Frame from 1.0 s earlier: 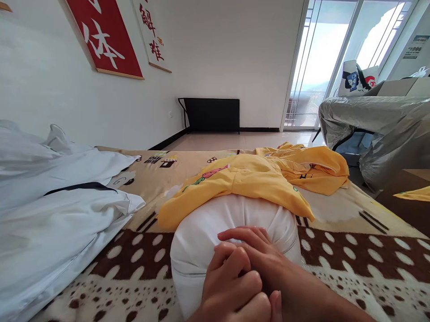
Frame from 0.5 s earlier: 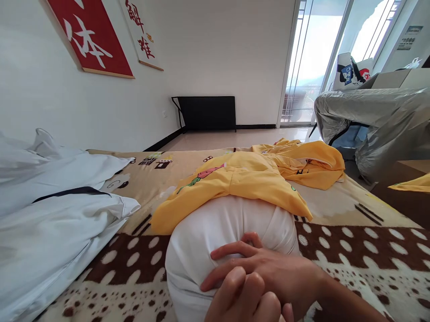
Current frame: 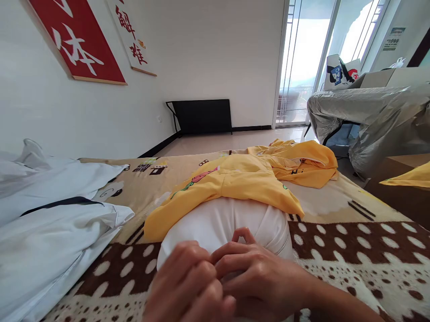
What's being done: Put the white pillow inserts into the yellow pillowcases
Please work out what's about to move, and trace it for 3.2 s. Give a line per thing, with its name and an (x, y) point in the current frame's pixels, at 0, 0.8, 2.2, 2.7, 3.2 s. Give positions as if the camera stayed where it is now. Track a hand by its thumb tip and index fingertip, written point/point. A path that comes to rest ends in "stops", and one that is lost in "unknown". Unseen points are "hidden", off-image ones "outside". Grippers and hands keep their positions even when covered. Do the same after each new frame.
white pillow insert: (225, 234) (224, 270) (233, 247) (233, 273) (240, 279)
yellow pillowcase with carrot print: (225, 183) (222, 177) (206, 189) (231, 184) (234, 184)
left hand: (220, 280)/(217, 312) (169, 219)/(192, 211) (200, 205)/(206, 219) (229, 200)/(230, 194) (239, 202)/(239, 202)
right hand: (223, 315)/(223, 314) (247, 236)/(242, 239) unknown

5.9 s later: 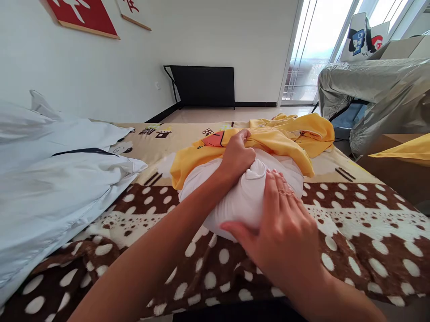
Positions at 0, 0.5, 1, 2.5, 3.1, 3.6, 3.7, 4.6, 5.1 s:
white pillow insert: (245, 195) (228, 182) (225, 177) (235, 175) (229, 174) (232, 180) (234, 181) (219, 189) (257, 170)
yellow pillowcase with carrot print: (242, 146) (250, 138) (256, 132) (254, 131) (256, 130) (250, 131) (248, 133) (215, 134) (258, 120)
right hand: (223, 227)/(264, 177) (233, 157)/(234, 150) (220, 147)/(218, 148) (235, 141)/(236, 141) (223, 145)/(234, 139) (222, 150)/(222, 145) (223, 152)/(225, 144) (228, 171)/(228, 160) (286, 147)/(283, 148)

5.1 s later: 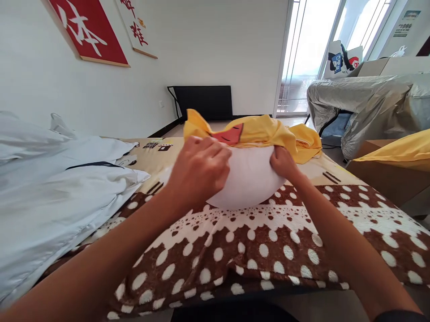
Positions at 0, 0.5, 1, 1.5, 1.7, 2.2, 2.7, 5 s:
white pillow insert: (247, 175) (263, 195) (260, 184) (271, 179) (275, 185) (236, 144) (206, 174) (201, 191)
yellow pillowcase with carrot print: (245, 132) (258, 151) (257, 145) (259, 140) (252, 146) (155, 102) (125, 144) (160, 150)
left hand: (222, 159)/(227, 156) (236, 172)/(238, 164) (242, 151)/(242, 155) (256, 160)/(259, 159) (258, 165)/(258, 166) (245, 50)/(234, 31) (239, 131)/(246, 128) unknown
right hand: (270, 154)/(269, 155) (302, 180)/(301, 180) (244, 194)/(244, 176) (272, 177)/(277, 160) (265, 204)/(277, 181) (234, 133)/(248, 78) (230, 147)/(231, 143) (239, 166)/(233, 172)

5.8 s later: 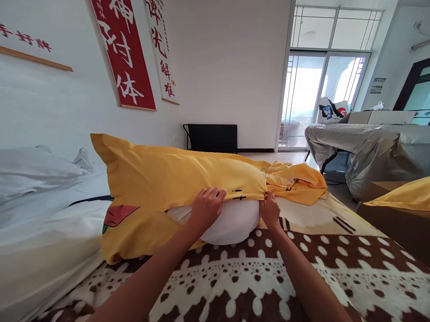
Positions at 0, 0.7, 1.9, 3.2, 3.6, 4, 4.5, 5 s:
white pillow insert: (228, 222) (229, 187) (217, 206) (199, 195) (241, 200) (239, 238) (232, 238) (233, 244)
yellow pillowcase with carrot print: (181, 186) (215, 210) (179, 219) (214, 233) (203, 152) (221, 202) (227, 201) (220, 207)
left hand: (217, 199)/(222, 201) (222, 198)/(227, 189) (217, 221)/(211, 230) unknown
right hand: (264, 199)/(264, 197) (263, 193)/(268, 200) (218, 220)/(205, 215) (266, 177)/(277, 185) (294, 193)/(303, 196) unknown

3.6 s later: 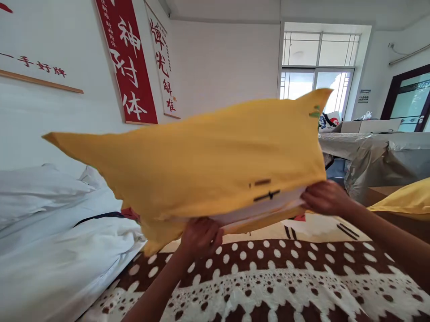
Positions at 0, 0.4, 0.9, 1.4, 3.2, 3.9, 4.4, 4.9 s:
white pillow insert: (252, 209) (249, 247) (246, 246) (245, 253) (242, 202) (257, 215) (255, 212) (258, 194)
yellow pillowcase with carrot print: (215, 165) (229, 212) (239, 211) (231, 216) (241, 253) (239, 255) (240, 256) (242, 235)
left hand: (218, 233)/(213, 239) (201, 253)/(207, 251) (179, 220)/(180, 205) (167, 197)/(164, 195) (285, 226)/(285, 211) (231, 208)/(230, 212) (208, 192)/(200, 208) (227, 188)/(214, 223)

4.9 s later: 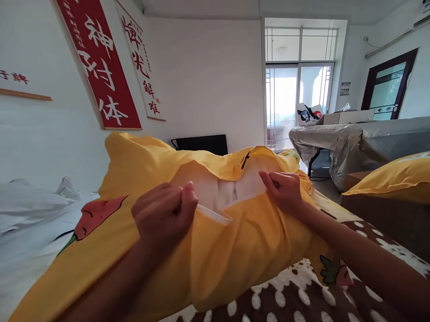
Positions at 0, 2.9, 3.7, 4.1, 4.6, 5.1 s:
white pillow insert: (225, 190) (220, 231) (227, 242) (226, 228) (229, 216) (219, 212)
yellow pillowcase with carrot print: (208, 228) (205, 203) (205, 213) (209, 210) (214, 213) (213, 204)
right hand: (263, 173)/(282, 189) (258, 206)/(269, 212) (274, 218)/(272, 223) (263, 211)/(258, 209) (252, 205)/(253, 207) (233, 226)/(227, 216)

